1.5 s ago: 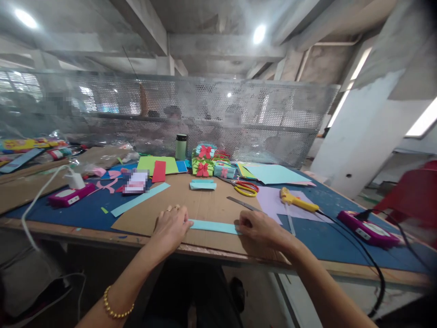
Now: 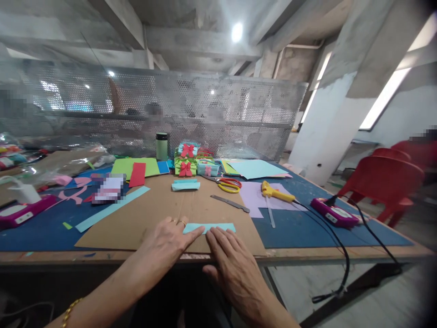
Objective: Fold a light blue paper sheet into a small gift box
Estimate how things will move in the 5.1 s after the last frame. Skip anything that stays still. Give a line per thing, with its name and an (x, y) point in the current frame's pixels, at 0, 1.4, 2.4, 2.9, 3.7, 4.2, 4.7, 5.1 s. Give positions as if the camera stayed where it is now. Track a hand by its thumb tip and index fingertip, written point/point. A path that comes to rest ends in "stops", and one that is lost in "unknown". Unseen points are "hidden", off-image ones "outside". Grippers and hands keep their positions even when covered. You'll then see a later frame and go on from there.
left hand: (183, 237)/(204, 228) (173, 245)/(181, 228) (181, 230)/(181, 234) (181, 221)/(184, 226) (178, 220)/(179, 222) (181, 217)/(188, 218) (191, 227)/(209, 225) (184, 228)/(200, 222)
right hand: (202, 267)/(205, 234) (191, 263)/(195, 233) (219, 230)/(223, 241) (215, 223)/(218, 232) (218, 219)/(218, 223) (234, 222)/(227, 222) (239, 225)/(227, 213) (201, 256)/(206, 227)

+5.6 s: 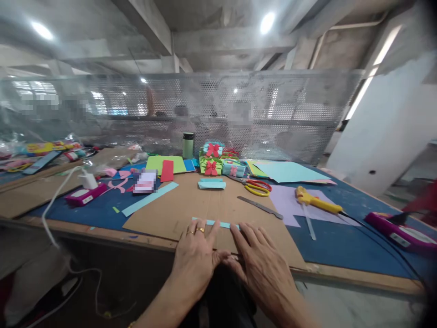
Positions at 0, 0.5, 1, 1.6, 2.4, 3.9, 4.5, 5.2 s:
light blue paper strip: (224, 225) (223, 224) (226, 226) (231, 227) (228, 223) (227, 225) (237, 252) outside
left hand: (228, 251)/(219, 222) (223, 249)/(213, 220) (221, 249)/(215, 221) (224, 247)/(216, 220) (256, 247)/(230, 217) (231, 253)/(217, 221) (214, 255)/(215, 235) (250, 304)/(244, 325)
right hand: (225, 256)/(230, 228) (218, 258)/(222, 225) (233, 265)/(242, 238) (207, 261)/(213, 224) (241, 255)/(240, 231) (239, 258)/(243, 229) (270, 273)/(260, 266) (303, 263)/(282, 257)

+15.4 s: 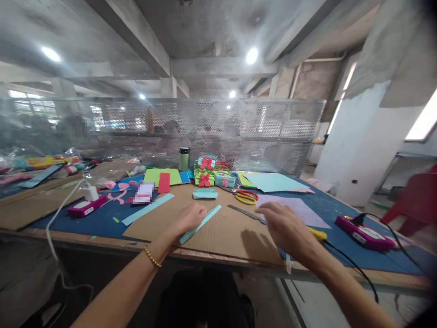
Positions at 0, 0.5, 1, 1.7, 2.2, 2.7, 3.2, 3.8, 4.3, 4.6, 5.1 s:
light blue paper strip: (201, 223) (202, 223) (202, 223) (205, 221) (205, 221) (201, 225) (199, 226) (199, 227) (195, 230) (189, 227) (204, 220)
left hand: (205, 212)/(201, 222) (200, 214)/(205, 219) (201, 216)/(207, 219) (200, 222)/(208, 223) (202, 222)/(208, 225) (194, 228)/(196, 235) (185, 240)/(190, 243) (194, 248)/(192, 244) (183, 247)/(188, 240) (178, 238)/(182, 222) (189, 230)/(190, 239)

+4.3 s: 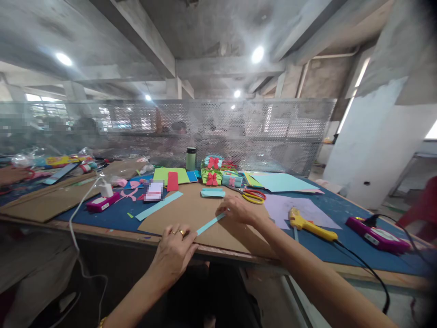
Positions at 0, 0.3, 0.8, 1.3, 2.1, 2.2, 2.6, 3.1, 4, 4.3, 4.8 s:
light blue paper strip: (205, 227) (199, 223) (215, 217) (260, 226) (261, 226) (259, 225) (261, 215) (252, 218) (253, 217) (253, 214) (258, 216)
left hand: (195, 242)/(199, 236) (191, 233)/(193, 218) (202, 225)/(202, 234) (227, 232)/(226, 241) (225, 231)/(223, 240) (226, 230)/(224, 239) (229, 218)/(228, 228) (221, 222)/(218, 230) (226, 224)/(224, 235) (225, 223)/(222, 232) (213, 189)/(214, 196)
right hand: (224, 211)/(218, 214) (230, 212)/(227, 215) (255, 202)/(250, 199) (242, 227)/(242, 241) (268, 219)/(257, 219) (267, 219)/(256, 217) (233, 214)/(237, 231) (234, 217)/(234, 235) (233, 219)/(235, 237) (233, 216)/(229, 224) (238, 213)/(230, 218)

